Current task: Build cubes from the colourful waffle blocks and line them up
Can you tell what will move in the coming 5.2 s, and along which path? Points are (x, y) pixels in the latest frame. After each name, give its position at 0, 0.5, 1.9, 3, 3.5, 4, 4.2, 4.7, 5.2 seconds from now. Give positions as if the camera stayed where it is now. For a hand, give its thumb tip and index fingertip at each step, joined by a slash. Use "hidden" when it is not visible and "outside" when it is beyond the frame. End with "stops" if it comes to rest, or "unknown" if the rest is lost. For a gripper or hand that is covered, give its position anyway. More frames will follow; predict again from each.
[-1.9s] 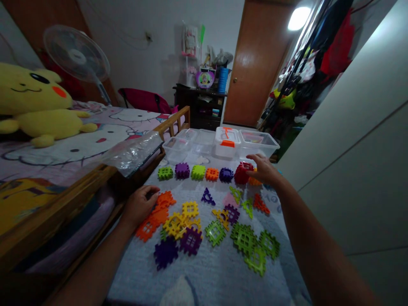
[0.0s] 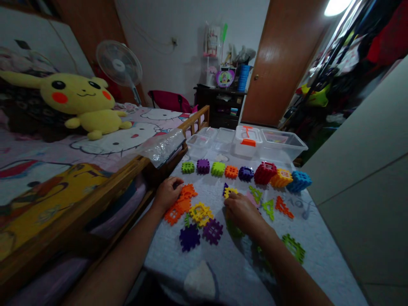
yellow window square block: (230, 193) (232, 194) (232, 195) (274, 179) (283, 174) hidden hidden hidden hidden
yellow cut-out square block: (200, 212) (194, 213) (233, 193) (276, 174) (285, 172) (286, 174) stops
orange triangle block: (188, 191) (188, 191) (188, 191) (188, 191) (188, 191) (188, 191) (188, 191) (201, 198) (201, 199)
left hand: (182, 185)/(183, 184) (182, 185)/(184, 185) (182, 185)/(184, 184) (183, 185)/(183, 184) (184, 185)/(183, 184) (183, 185)/(183, 184) (183, 187)/(185, 186) (198, 186)/(202, 184) (196, 204)/(201, 199)
right hand: (230, 208)/(227, 213) (198, 223)/(194, 210) (238, 200)/(227, 187) (270, 183)/(267, 169) (286, 178)/(280, 167) (281, 189)/(278, 174) (259, 208)/(253, 198) (253, 206)/(248, 201) (254, 205)/(249, 202)

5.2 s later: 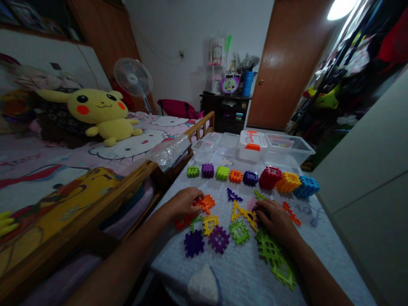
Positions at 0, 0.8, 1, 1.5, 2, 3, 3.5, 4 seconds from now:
orange triangle block: (205, 202) (232, 210) stops
orange window square block: (182, 224) (182, 224) (182, 224) (182, 224) (187, 211) (214, 193) stops
left hand: (200, 208)/(205, 203) (207, 212)/(211, 196) (213, 205)/(217, 196) (206, 195)/(210, 181) (183, 220)/(193, 204) (210, 202)/(216, 195) stops

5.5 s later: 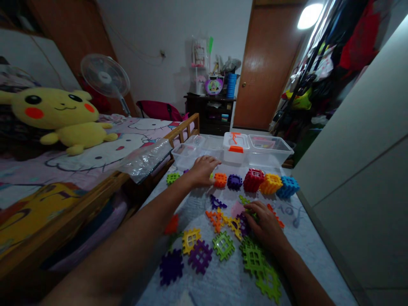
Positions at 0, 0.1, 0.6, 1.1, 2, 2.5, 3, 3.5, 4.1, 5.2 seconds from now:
orange solid square block: (171, 224) (171, 224) (171, 223) (186, 200) (222, 178) stops
orange triangle block: (275, 216) (275, 216) (275, 216) (275, 216) (275, 216) (275, 216) hidden hidden (273, 217) (239, 221)
left hand: (214, 181)/(221, 165) (202, 181)/(209, 169) (166, 235)/(174, 218) (183, 210)/(189, 194) (221, 185)/(223, 174) (204, 190)/(210, 177) (182, 210)/(184, 209) stops
right hand: (247, 213)/(242, 210) (246, 213)/(242, 209) (245, 214)/(242, 211) (245, 215)/(241, 211) (246, 214)/(241, 213) (249, 212)/(244, 208) (262, 209)/(255, 207) (264, 205)/(260, 202) (278, 208)/(275, 204) (245, 217)/(238, 210)

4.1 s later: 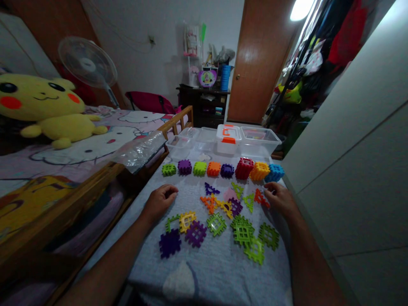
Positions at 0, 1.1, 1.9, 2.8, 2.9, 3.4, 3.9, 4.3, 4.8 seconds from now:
orange triangle block: (261, 199) (231, 203) (228, 204) (212, 201) (211, 201) (210, 201) stops
left hand: (177, 194)/(178, 193) (177, 195)/(178, 194) (194, 202)/(202, 196) (204, 209)/(204, 199) (204, 212)/(206, 196) (201, 205)/(202, 204) stops
right hand: (265, 192)/(263, 188) (236, 199)/(230, 194) (234, 204)/(233, 202) (217, 206)/(216, 198) (218, 206)/(216, 198) (224, 202)/(221, 198) (220, 210)/(220, 207) (215, 209)/(218, 210) (214, 212)/(216, 209)

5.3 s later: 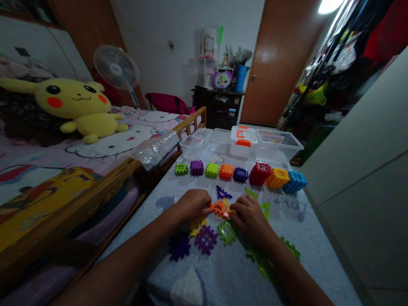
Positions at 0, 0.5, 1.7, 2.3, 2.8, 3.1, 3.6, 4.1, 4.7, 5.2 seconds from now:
orange triangle block: (218, 209) (223, 171) (228, 169) stops
orange triangle block: (219, 207) (225, 170) (229, 167) stops
dark indigo solid square block: (179, 247) (179, 247) (179, 247) (179, 247) (179, 247) (179, 247) (179, 247) (179, 247) (180, 244) (220, 207)
left hand: (209, 210)/(209, 207) (215, 177)/(213, 179) (224, 172)/(221, 170) (229, 173)/(218, 168) (222, 182)/(221, 179) (214, 191)/(214, 188) (196, 191)/(196, 192) (193, 188)/(194, 190) (178, 265)/(189, 235) (220, 208)/(222, 213)
right hand: (229, 213)/(229, 213) (246, 204)/(243, 202) (247, 205)/(244, 203) (248, 204)/(245, 202) (248, 204)/(245, 202) (264, 200)/(256, 197) (257, 202)/(254, 202) (248, 210)/(242, 208) stops

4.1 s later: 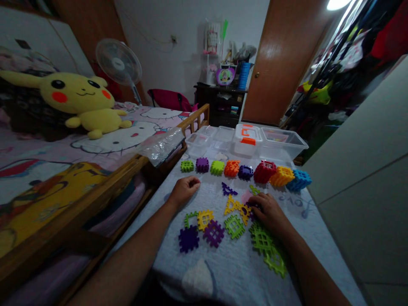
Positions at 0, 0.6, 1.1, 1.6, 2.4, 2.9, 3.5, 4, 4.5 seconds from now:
dark indigo solid square block: (188, 238) (190, 237) (227, 203) (230, 200) (241, 178) (243, 169) (246, 169) stops
purple cut-out square block: (253, 212) (253, 212) (253, 212) (253, 212) (253, 212) (253, 212) (254, 206) (252, 201) (249, 198)
yellow triangle block with round hole: (244, 212) (244, 212) (244, 212) (244, 212) (244, 212) (244, 212) (244, 212) (244, 199) (248, 189)
left hand: (200, 185)/(201, 186) (188, 257)/(197, 229) (228, 204)/(230, 208) (213, 183)/(214, 182) (211, 182)/(212, 182) (210, 182)/(212, 183) (211, 183)/(212, 183) (211, 184)/(212, 183) (216, 197)/(219, 191)
right hand: (253, 206)/(248, 204) (252, 206)/(248, 204) (253, 206)/(249, 204) (249, 204)/(246, 200) (241, 186)/(236, 173) (250, 173)/(245, 169) (255, 210)/(253, 208) (256, 199)/(255, 197) (248, 210)/(249, 194)

